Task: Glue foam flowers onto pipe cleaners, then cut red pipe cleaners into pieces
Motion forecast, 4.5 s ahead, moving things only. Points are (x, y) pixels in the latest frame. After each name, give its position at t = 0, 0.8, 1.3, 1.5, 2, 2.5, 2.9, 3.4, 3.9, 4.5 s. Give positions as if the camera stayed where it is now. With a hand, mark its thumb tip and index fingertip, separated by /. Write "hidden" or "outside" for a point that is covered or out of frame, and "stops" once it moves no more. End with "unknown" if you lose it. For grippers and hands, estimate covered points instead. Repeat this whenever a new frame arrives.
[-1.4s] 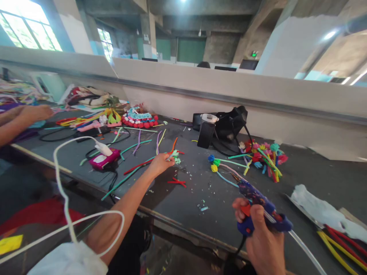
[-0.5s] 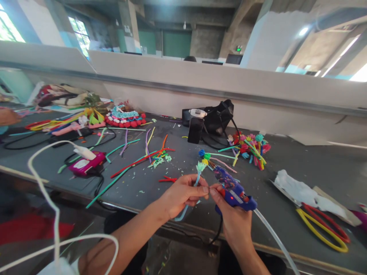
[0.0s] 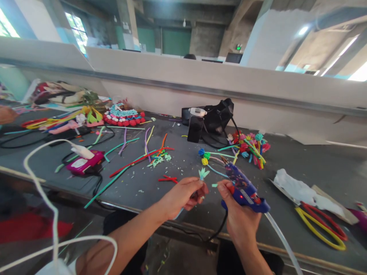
blue hot glue gun: (244, 191) (232, 193) (231, 193) (231, 193) (229, 193) (244, 192) (241, 190) (229, 195) stops
mint flower on light blue pipe cleaner: (202, 175) (209, 183) (209, 184) (209, 184) (208, 184) (203, 177) (201, 173) (196, 168) (199, 169) (199, 170)
left hand: (206, 182)/(207, 192) (208, 191)/(209, 201) (207, 193)/(208, 202) (207, 194)/(208, 203) (206, 194)/(200, 205) (205, 183)/(204, 191) (203, 179)/(204, 186) (198, 175)/(199, 181) (198, 175)/(201, 183) (198, 175)/(201, 184)
right hand: (222, 184)/(225, 184) (214, 186)/(218, 186) (215, 186)/(219, 187) (215, 187)/(219, 187) (214, 187)/(218, 189) (222, 184)/(224, 183) (222, 186)/(224, 186) (217, 194)/(218, 196) (216, 196)/(217, 200) (216, 194)/(219, 199)

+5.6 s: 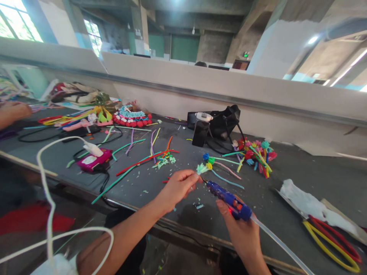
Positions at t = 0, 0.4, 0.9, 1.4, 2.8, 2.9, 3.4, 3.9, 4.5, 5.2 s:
blue hot glue gun: (230, 200) (251, 202) (251, 200) (249, 200) (238, 192) (243, 195) (248, 197) (256, 201) (249, 202) (245, 204)
mint flower on light blue pipe cleaner: (201, 170) (174, 150) (178, 155) (175, 153) (211, 176) (212, 177) (213, 178) (217, 185) (218, 188) (219, 188)
left hand: (201, 174)/(201, 183) (175, 157)/(174, 161) (175, 162)/(177, 162) (172, 160)/(173, 162) (214, 195)/(211, 195) (213, 197)/(210, 196) (221, 195)/(212, 196) (217, 189)/(218, 200) (217, 195)/(211, 207) (214, 197)/(209, 207)
right hand: (219, 202)/(221, 205) (243, 203)/(235, 208) (242, 198)/(236, 204) (241, 198)/(233, 202) (218, 190)/(222, 190) (223, 189)/(227, 191) (225, 190)/(230, 193) (228, 190)/(234, 194) (226, 190)/(229, 191) (225, 191)/(229, 195)

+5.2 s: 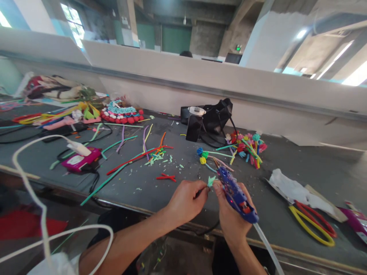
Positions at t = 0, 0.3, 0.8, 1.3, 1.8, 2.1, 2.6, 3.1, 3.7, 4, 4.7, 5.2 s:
blue hot glue gun: (236, 195) (235, 195) (233, 194) (242, 193) (230, 194) (224, 193) (224, 192) (224, 192) (241, 193) (243, 191) (244, 188) (231, 184)
mint flower on light blue pipe cleaner: (211, 182) (210, 181) (210, 181) (208, 175) (199, 164) (197, 163) (198, 164) (198, 164) (171, 147) (171, 152) (187, 157) (204, 172)
left hand: (207, 190)/(202, 201) (206, 190)/(202, 201) (206, 190)/(202, 199) (204, 181)/(205, 192) (198, 171)/(201, 178) (196, 169)/(199, 177) (195, 170)/(198, 177) (194, 171)/(198, 177) (171, 154)/(170, 160) (170, 159)/(170, 161) (190, 167)/(187, 169) (210, 187)/(202, 186)
right hand: (217, 183)/(221, 188) (217, 184)/(222, 189) (216, 185)/(222, 186) (221, 184)/(226, 182) (215, 192)/(216, 191) (209, 193)/(214, 196) (210, 192)/(215, 200) (210, 192)/(214, 199) (233, 192)/(227, 197) (235, 186)/(230, 193) (226, 184)/(228, 185) (211, 182)/(214, 181)

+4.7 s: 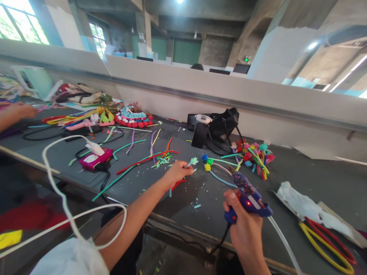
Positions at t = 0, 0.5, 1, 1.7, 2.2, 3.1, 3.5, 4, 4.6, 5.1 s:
blue hot glue gun: (248, 197) (235, 191) (237, 193) (248, 198) (245, 199) (243, 199) (243, 200) (242, 200) (240, 201) (252, 207)
mint flower on light blue pipe cleaner: (193, 162) (209, 178) (211, 178) (209, 176) (215, 186) (215, 188) (215, 188) (215, 188) (215, 187) (211, 177)
left hand: (195, 172)/(192, 173) (214, 193)/(206, 191) (215, 191)/(213, 193) (208, 180)/(210, 189) (212, 191)/(210, 201) (212, 194)/(212, 204) (212, 195)/(211, 206) (212, 195)/(210, 208) (212, 193)/(206, 205) (209, 184)/(210, 193)
right hand: (230, 191)/(232, 193) (215, 188)/(218, 188) (216, 189)/(219, 189) (225, 188)/(232, 191) (222, 189)/(226, 191) (221, 190)/(226, 190) (222, 190)/(226, 190) (222, 190)/(227, 193) (221, 189)/(227, 197) (228, 194)/(233, 193)

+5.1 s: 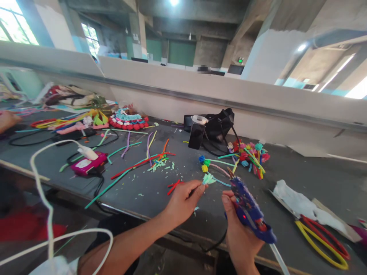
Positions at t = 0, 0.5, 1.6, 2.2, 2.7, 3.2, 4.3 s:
blue hot glue gun: (249, 209) (256, 212) (234, 194) (245, 197) (246, 201) (235, 196) (223, 203)
mint flower on light blue pipe cleaner: (208, 180) (177, 155) (202, 174) (205, 177) (205, 178) (207, 181) (196, 171)
left hand: (206, 186)/(207, 196) (176, 162)/(171, 170) (207, 191)/(201, 192) (213, 194)/(205, 196) (213, 196)/(203, 198) (213, 197)/(204, 200) (200, 182)/(195, 188)
right hand: (225, 196)/(230, 194) (229, 199)/(234, 200) (214, 190)/(217, 187) (222, 190)/(226, 192) (224, 190)/(227, 192) (214, 192)/(217, 189) (210, 203)/(212, 203)

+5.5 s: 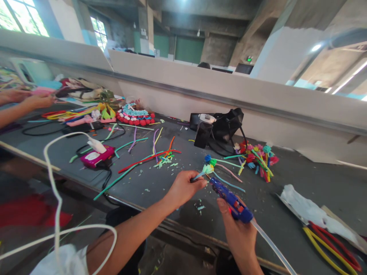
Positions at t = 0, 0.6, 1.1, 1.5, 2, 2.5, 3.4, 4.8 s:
blue hot glue gun: (231, 200) (231, 200) (249, 202) (244, 198) (260, 205) (250, 203) (249, 203) (257, 207)
mint flower on light blue pipe cleaner: (206, 170) (206, 169) (209, 172) (214, 177) (214, 178) (220, 187) (221, 189) (205, 170)
small mint petal piece: hidden hidden (214, 187) (219, 192) (226, 193) (225, 189) hidden hidden
left hand: (208, 182)/(202, 188) (208, 181)/(202, 188) (216, 186)/(209, 190) (222, 194)/(212, 197) (221, 193)/(212, 198) (218, 190)/(218, 202) (221, 195)/(221, 207) (208, 178)/(204, 183)
right hand: (218, 201)/(221, 205) (218, 200)/(221, 203) (226, 193)/(230, 192) (222, 193)/(223, 194) (233, 194)/(238, 197) (227, 193)/(230, 195) (228, 192)/(231, 197) (238, 198)/(238, 197)

